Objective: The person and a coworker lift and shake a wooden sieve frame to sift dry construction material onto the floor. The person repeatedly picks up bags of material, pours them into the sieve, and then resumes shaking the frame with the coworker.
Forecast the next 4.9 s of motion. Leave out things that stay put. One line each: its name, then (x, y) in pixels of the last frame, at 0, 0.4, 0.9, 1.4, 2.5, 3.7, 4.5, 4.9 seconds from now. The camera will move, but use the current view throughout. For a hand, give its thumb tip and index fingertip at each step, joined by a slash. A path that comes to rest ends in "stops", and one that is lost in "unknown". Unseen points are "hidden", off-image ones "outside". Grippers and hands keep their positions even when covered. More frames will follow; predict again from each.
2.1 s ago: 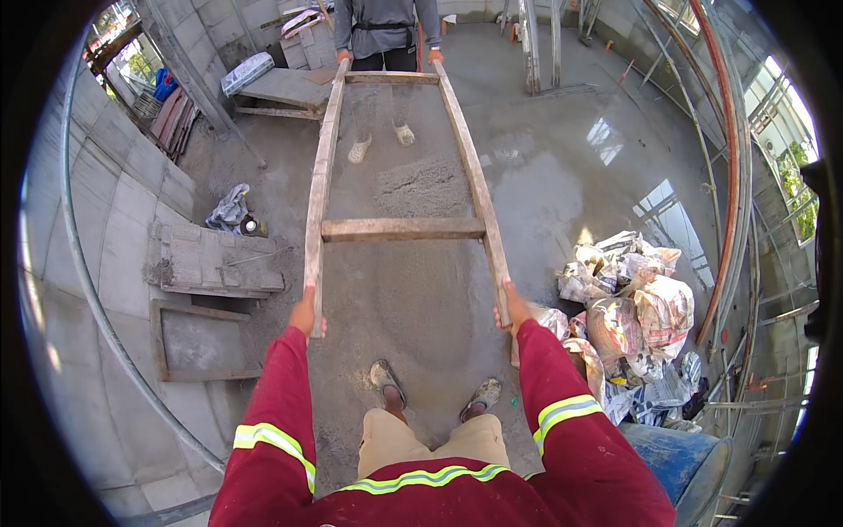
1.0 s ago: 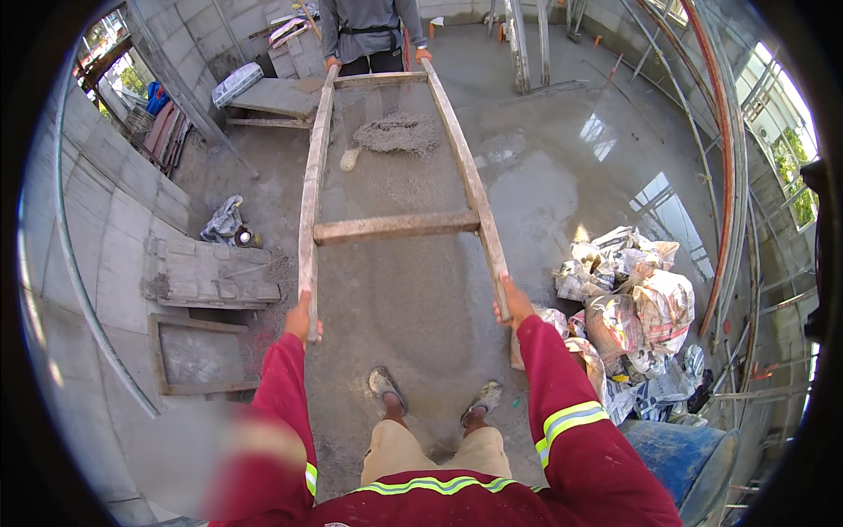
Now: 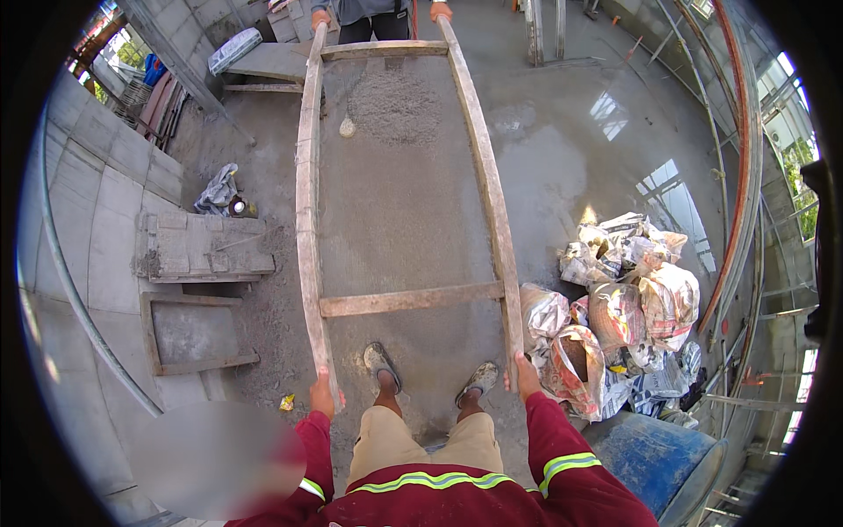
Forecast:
wooden sieve frame: (399, 169) (389, 107) (403, 168) (391, 92) (406, 167) (385, 138) (404, 157) (387, 148)
left hand: (319, 368)/(335, 380) (295, 247)/(307, 267) (322, 380)/(337, 394) (291, 212)/(302, 238) (329, 369)/(342, 382) (303, 308)/(315, 326) (315, 345)/(329, 360) (306, 319)/(321, 336)
right hand: (521, 351)/(508, 365) (510, 235)/(501, 261) (525, 361)/(510, 377) (521, 200)/(509, 230) (526, 354)/(513, 368) (506, 292)/(495, 315) (516, 324)/(505, 340) (511, 301)/(500, 320)

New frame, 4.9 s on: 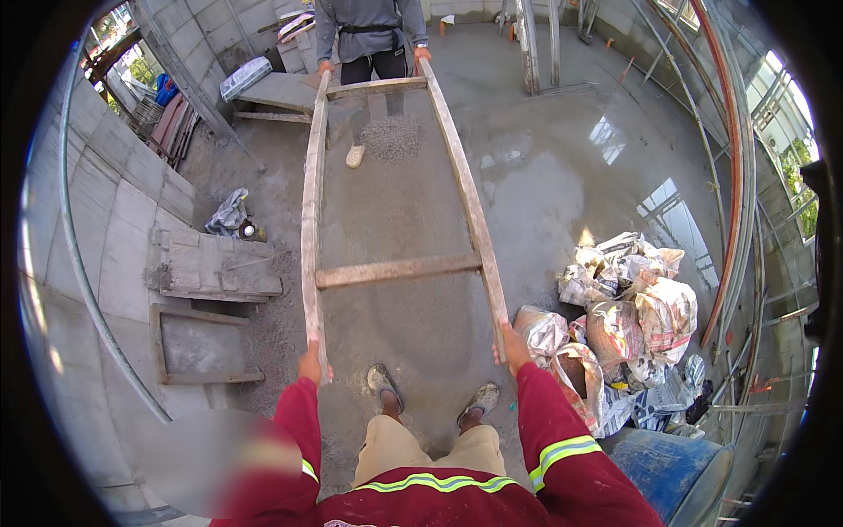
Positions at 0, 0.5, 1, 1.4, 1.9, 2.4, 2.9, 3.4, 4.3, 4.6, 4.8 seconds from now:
wooden sieve frame: (387, 177) (368, 175) (371, 178) (508, 135) (268, 235) (420, 198) (384, 243) (399, 246) stops
red and white woven sack: (578, 385) (578, 385) (578, 385) (578, 385) (578, 385) (578, 385) (578, 385) (577, 382) (566, 387) (557, 388) (567, 391)
left hand: (311, 335)/(324, 353) (284, 335)/(300, 354) (316, 363)/(312, 371) (531, 355)/(523, 358) (219, 434)/(215, 434) (390, 377)/(384, 376) (346, 457)/(339, 456) (358, 467)/(353, 472) (356, 497)/(350, 513) (363, 489)/(358, 506) (370, 487)/(363, 499)
right hand: (504, 317)/(495, 336) (477, 320)/(467, 339) (499, 339)/(488, 354) (696, 263)/(687, 283) (364, 475)/(366, 471) (511, 368)/(519, 362) (441, 373)/(449, 369) (548, 374)/(571, 348) (548, 368)/(550, 361) (527, 363)/(523, 363) (554, 365)/(549, 369)

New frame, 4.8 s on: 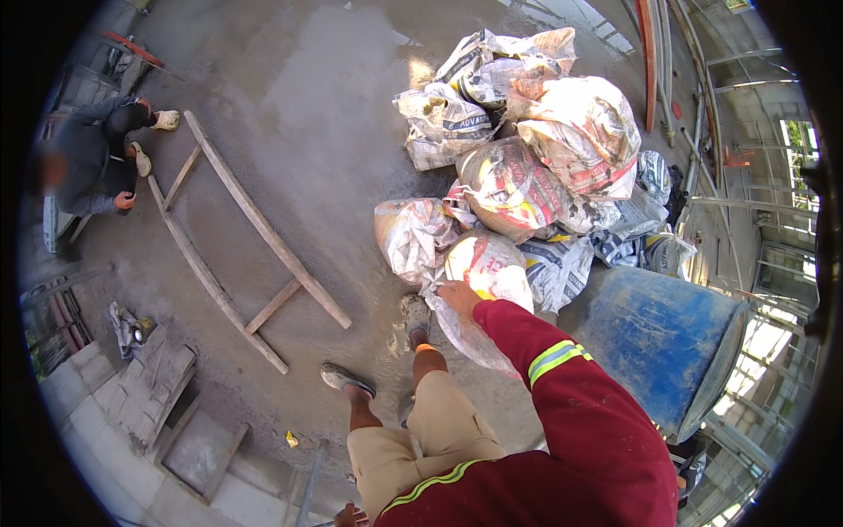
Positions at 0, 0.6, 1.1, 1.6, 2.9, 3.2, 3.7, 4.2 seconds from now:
red and white woven sack: (485, 290) (485, 288) (323, 369) (246, 427) (224, 266) (236, 244) (242, 263) (214, 264)
left hand: (350, 497)/(358, 503) (327, 467)/(331, 467) (247, 349)/(254, 342) (197, 416)/(217, 412) (216, 299)/(222, 294) (218, 277)/(227, 276) (180, 288)/(188, 285) (153, 292)/(160, 290)
right hand: (437, 290)/(438, 290) (473, 326)/(478, 315) (284, 494)/(291, 477) (213, 522)/(214, 512) (169, 263)/(175, 260) (227, 216)/(228, 205) (260, 239)/(271, 255) (221, 230)/(230, 253)

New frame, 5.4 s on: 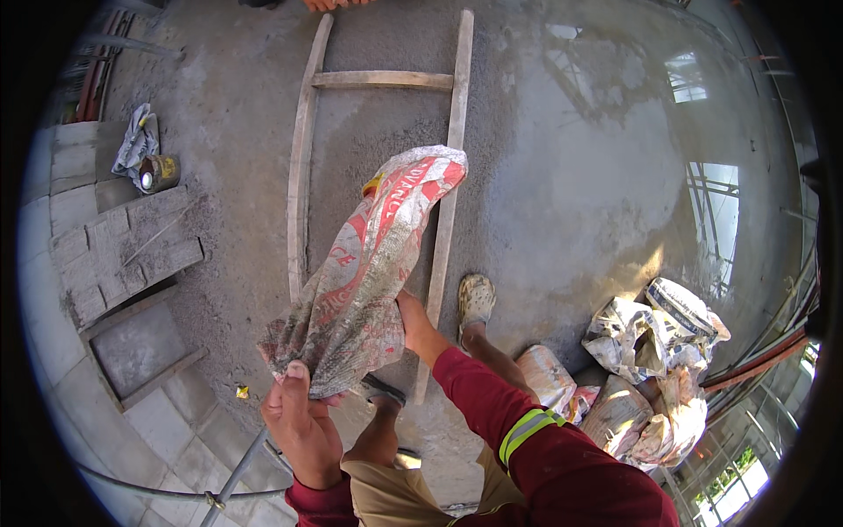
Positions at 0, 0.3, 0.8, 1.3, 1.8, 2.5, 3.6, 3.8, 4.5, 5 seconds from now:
red and white woven sack: (366, 274) (347, 290) (352, 299) (358, 306) (363, 315) (363, 316) (381, 322) (379, 321) (362, 321) (346, 325)
left hand: (289, 366)/(311, 379) (244, 382)/(266, 383) (256, 391)/(272, 374) (287, 383)/(312, 395) (272, 348)/(293, 354) (262, 284)/(281, 300) (383, 271)/(382, 243) (382, 271)/(386, 253) (280, 345)/(282, 339) (250, 372)/(252, 358)
right hand: (389, 284)/(372, 284) (376, 299)/(360, 299) (387, 320)/(366, 324) (383, 336)/(361, 341) (376, 367)/(353, 369) (379, 367)/(356, 369) (374, 369)/(363, 366) (370, 368)/(359, 365) (391, 365)/(372, 367) (379, 344)/(370, 352)

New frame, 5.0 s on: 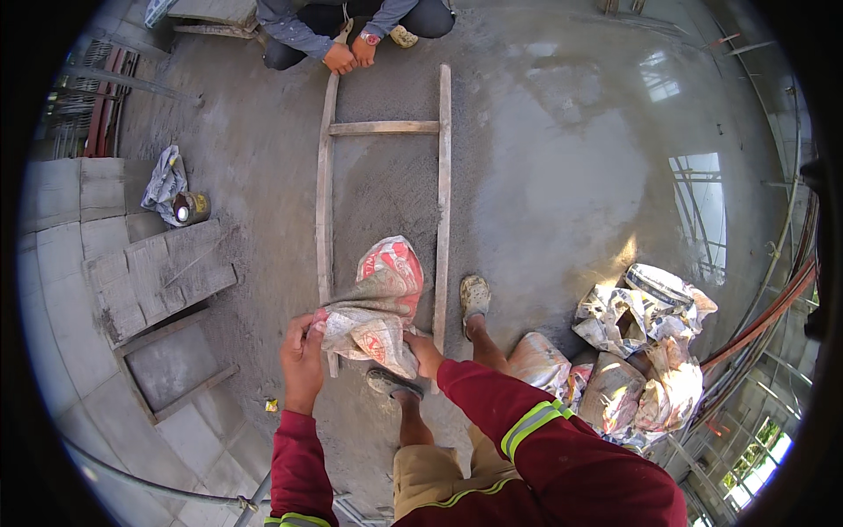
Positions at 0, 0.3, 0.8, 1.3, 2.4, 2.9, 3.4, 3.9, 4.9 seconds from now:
red and white woven sack: (377, 307) (370, 298) (352, 276) (346, 203) (339, 230) (345, 232) (383, 253) (620, 367) hidden
left hand: (320, 327)/(320, 319) (314, 319)/(315, 311) (287, 317)/(286, 306) (270, 243)/(272, 233) (259, 235)/(261, 235) (274, 267)/(274, 262) (352, 379)/(352, 363) (283, 447)/(281, 445) (394, 417)/(400, 417)
right hand: (400, 331)/(392, 339) (394, 325)/(388, 328) (390, 307)/(382, 306) (401, 272)/(393, 271) (423, 245)/(424, 234) (390, 269)/(383, 266) (372, 328)/(372, 325) (634, 483)/(634, 476) (441, 379)/(453, 371)

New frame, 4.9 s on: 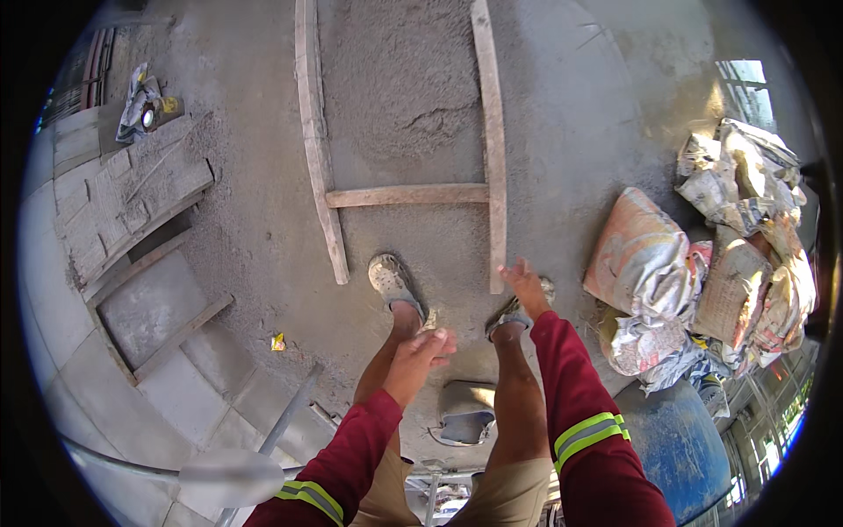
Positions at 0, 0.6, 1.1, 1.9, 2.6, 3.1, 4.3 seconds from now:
wooden sieve frame: (398, 72) (407, 88) (387, 56) (369, 27) outside outside hidden
left hand: (427, 332)/(438, 333) (339, 245)/(328, 245) (306, 277)/(306, 285) (281, 335)/(284, 333) (70, 260)/(119, 283) (210, 421)/(259, 427) (73, 369)/(126, 347)
right hand: (501, 267)/(518, 257) (498, 286)/(508, 279) (507, 306)/(515, 305) (533, 353)/(539, 342) (670, 240)/(531, 296) (600, 442)/(564, 442) (742, 459)/(632, 448)

